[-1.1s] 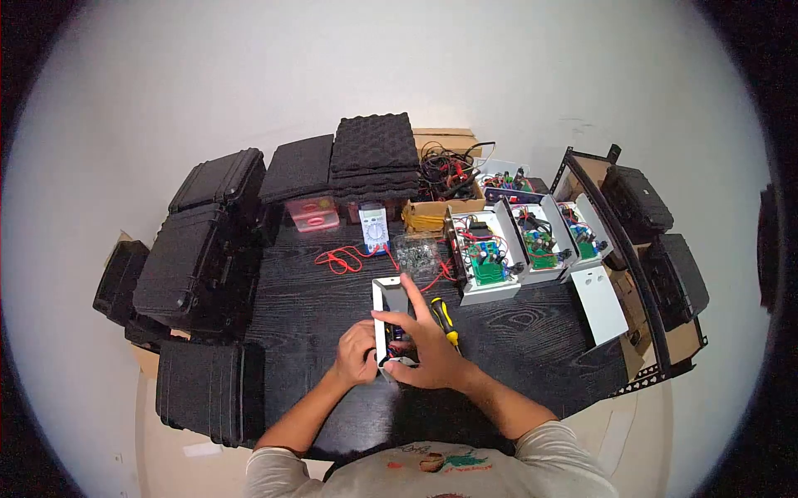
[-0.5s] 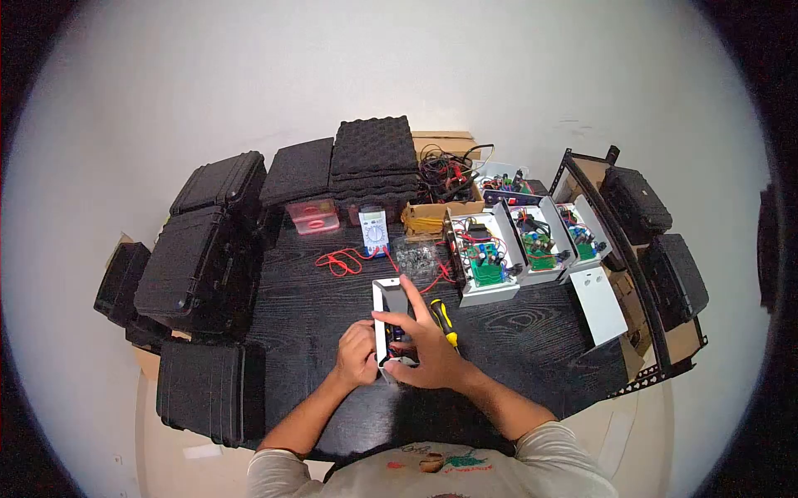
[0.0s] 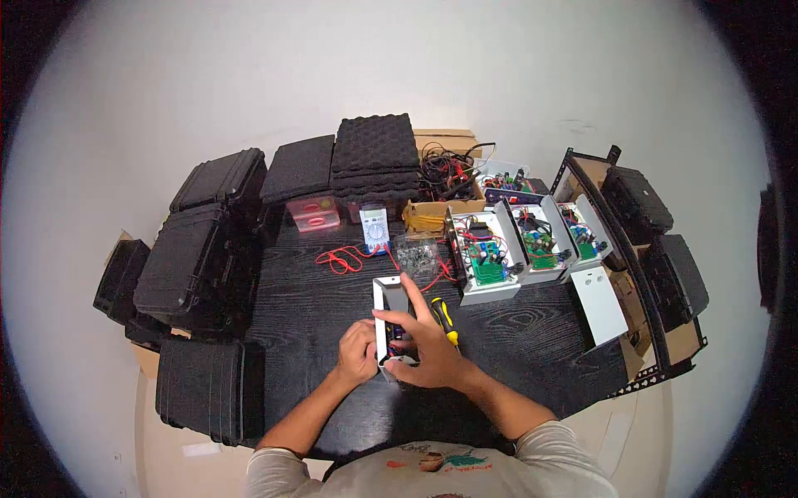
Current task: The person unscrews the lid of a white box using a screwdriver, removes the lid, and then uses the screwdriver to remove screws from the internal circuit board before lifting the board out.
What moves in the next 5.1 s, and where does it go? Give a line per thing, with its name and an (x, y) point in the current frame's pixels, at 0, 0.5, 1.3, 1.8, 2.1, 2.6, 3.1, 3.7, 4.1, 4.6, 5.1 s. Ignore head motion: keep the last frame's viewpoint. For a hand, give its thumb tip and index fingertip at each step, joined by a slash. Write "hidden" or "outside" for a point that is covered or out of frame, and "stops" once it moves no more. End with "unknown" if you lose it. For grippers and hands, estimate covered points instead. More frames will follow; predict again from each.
open white metal box with circuit board: (393, 326) (393, 326) (393, 325) (393, 324) (394, 323) (383, 324) (370, 345) (380, 344) stops
left hand: (384, 341)/(379, 338) (378, 334)/(375, 342) (381, 331)/(377, 343) (364, 264)/(360, 279) (386, 238)/(396, 248) (363, 296)/(367, 285) (340, 309)/(343, 304) (344, 316)/(344, 314) (343, 316)/(343, 311) (353, 327)/(354, 323) (353, 327)/(353, 322)
right hand: (389, 361)/(379, 313) (390, 363)/(379, 312) (390, 364)/(379, 312) (388, 365)/(376, 314) (385, 369)/(375, 312) (387, 389)/(378, 305) (380, 386)/(364, 325) (363, 349)/(365, 331) (359, 335)/(359, 325) (362, 327)/(362, 319) (362, 327)/(357, 324)

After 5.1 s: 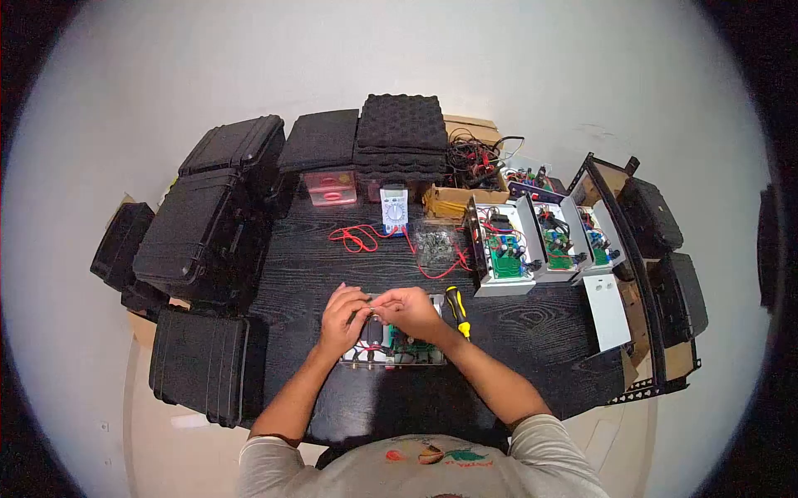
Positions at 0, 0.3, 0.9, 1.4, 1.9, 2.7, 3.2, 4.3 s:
open white metal box with circuit board: (393, 330) (393, 330) (393, 330) (393, 330) (393, 330) (393, 330) (393, 330) (519, 301)
left hand: (367, 310)/(367, 304) (359, 306)/(362, 300) (357, 302)/(362, 301) (357, 301)/(362, 301) (365, 314)/(368, 308) (365, 309)/(366, 305) (359, 304)/(362, 299) (341, 291)/(354, 292)
right hand: (377, 311)/(372, 306) (425, 245)/(422, 236) (394, 296)/(392, 291) (375, 339)/(379, 335) (374, 310)/(374, 306) (394, 280)/(389, 274) (431, 240)/(432, 230) (529, 371)/(555, 277)

